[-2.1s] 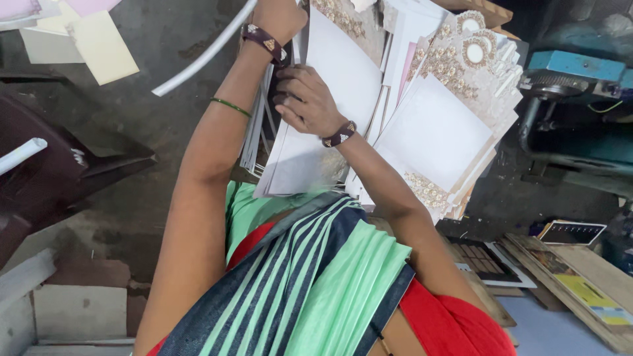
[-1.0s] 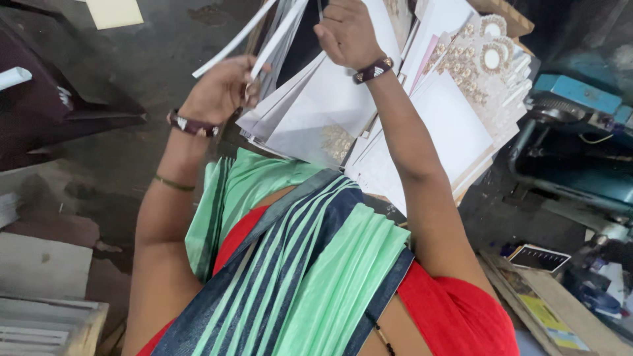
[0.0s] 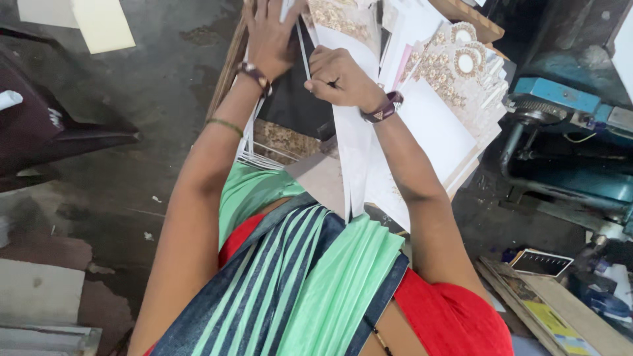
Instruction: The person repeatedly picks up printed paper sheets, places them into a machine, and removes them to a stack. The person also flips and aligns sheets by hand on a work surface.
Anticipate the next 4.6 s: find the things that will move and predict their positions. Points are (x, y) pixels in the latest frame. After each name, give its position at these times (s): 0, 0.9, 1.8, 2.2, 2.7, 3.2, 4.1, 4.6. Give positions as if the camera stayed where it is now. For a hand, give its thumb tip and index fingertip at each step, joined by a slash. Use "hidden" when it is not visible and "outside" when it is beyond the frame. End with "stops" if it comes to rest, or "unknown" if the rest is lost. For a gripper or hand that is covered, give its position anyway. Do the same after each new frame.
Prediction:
floral printed card sheet: (348, 114) (520, 204) hidden hidden hidden hidden hidden hidden
stack of floral printed cards: (440, 129) (440, 129) (398, 155) (414, 140) (413, 140) (434, 153) (407, 131) (436, 153)
left hand: (292, 40)/outside (227, 12)/outside (343, 124)/(336, 105) (367, 109)/(358, 83) (383, 109)/(364, 94) (408, 133)/(411, 105) (327, 81)/(320, 49) (326, 62)/(322, 54)
right hand: (310, 84)/(334, 86) (486, 126)/(471, 128) unknown

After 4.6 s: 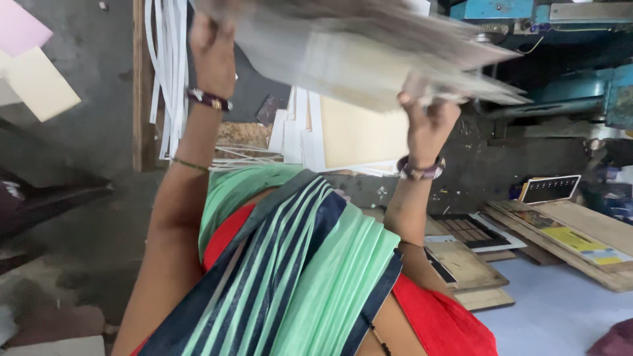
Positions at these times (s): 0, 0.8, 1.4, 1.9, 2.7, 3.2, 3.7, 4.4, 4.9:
stack of floral printed cards: (351, 54) (302, 75) (319, 99) (322, 97) (329, 97) (73, 47) outside outside outside
left hand: (243, 34)/(237, 27) (200, 82)/(150, 47) (212, 95)/(208, 87) (226, 98)/(180, 59) (258, 88)/(254, 78) outside (41, 263)/(26, 267) (111, 265)/(111, 269) (92, 261)/(94, 263)
right hand: (400, 94)/(412, 90) (325, 63)/(328, 48) (347, 93)/(339, 64) (439, 122)/(452, 90) (411, 118)/(416, 101) (258, 66)/(260, 53) outside outside outside

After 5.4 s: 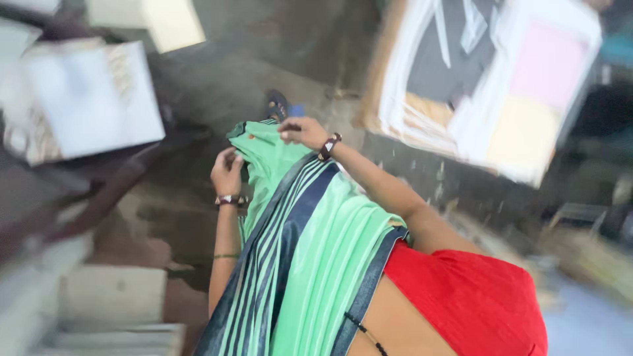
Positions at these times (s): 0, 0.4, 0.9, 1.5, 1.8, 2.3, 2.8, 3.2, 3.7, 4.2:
stack of pink and cream sheets: (529, 94) (529, 94) (566, 118) (590, 105) (594, 95) (603, 97) (611, 100) (618, 99) outside outside
left hand: (241, 155)/(235, 147) (341, 132)/(342, 122) (434, 99)/(426, 81) (444, 88)/(426, 80) (445, 91)/(427, 82) (442, 79)/(415, 76) (466, 79)/(434, 74) (467, 73)/(444, 74) (509, 108)/(507, 94) (490, 111)/(487, 97)
right hand: (281, 132)/(277, 127) (410, 121)/(413, 113) (512, 132)/(533, 130) (518, 112)/(535, 115) (524, 95)/(535, 105) (527, 86)/(547, 95) (539, 79)/(538, 90) (547, 81)/(537, 80) (621, 111)/(628, 96) (611, 124)/(615, 93)

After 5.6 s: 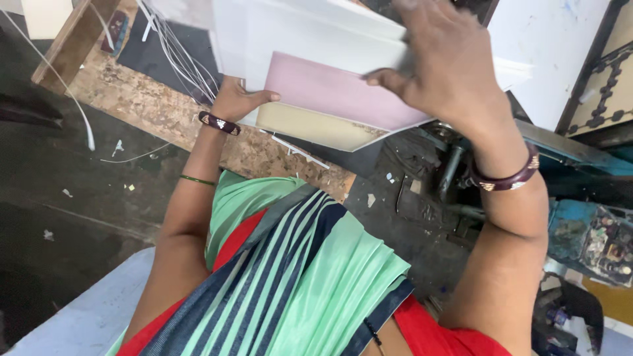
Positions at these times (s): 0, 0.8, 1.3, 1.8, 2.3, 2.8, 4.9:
stack of pink and cream sheets: (326, 84) (307, 92) (320, 76) (310, 90) (305, 111) (293, 94) (316, 127)
left hand: (275, 96)/(265, 62) (339, 71)/(346, 66) (297, 97)/(285, 78) (217, 83)/(212, 69) (193, 99)/(181, 78) (240, 85)/(233, 79) (232, 151)/(241, 136)
right hand: (369, 84)/(392, 4) (406, 112)/(418, 96) (403, 120)/(416, 103) (400, 135)/(413, 115) (399, 150)/(407, 128) (371, 116)/(379, 107) (245, 80)/(256, 74)

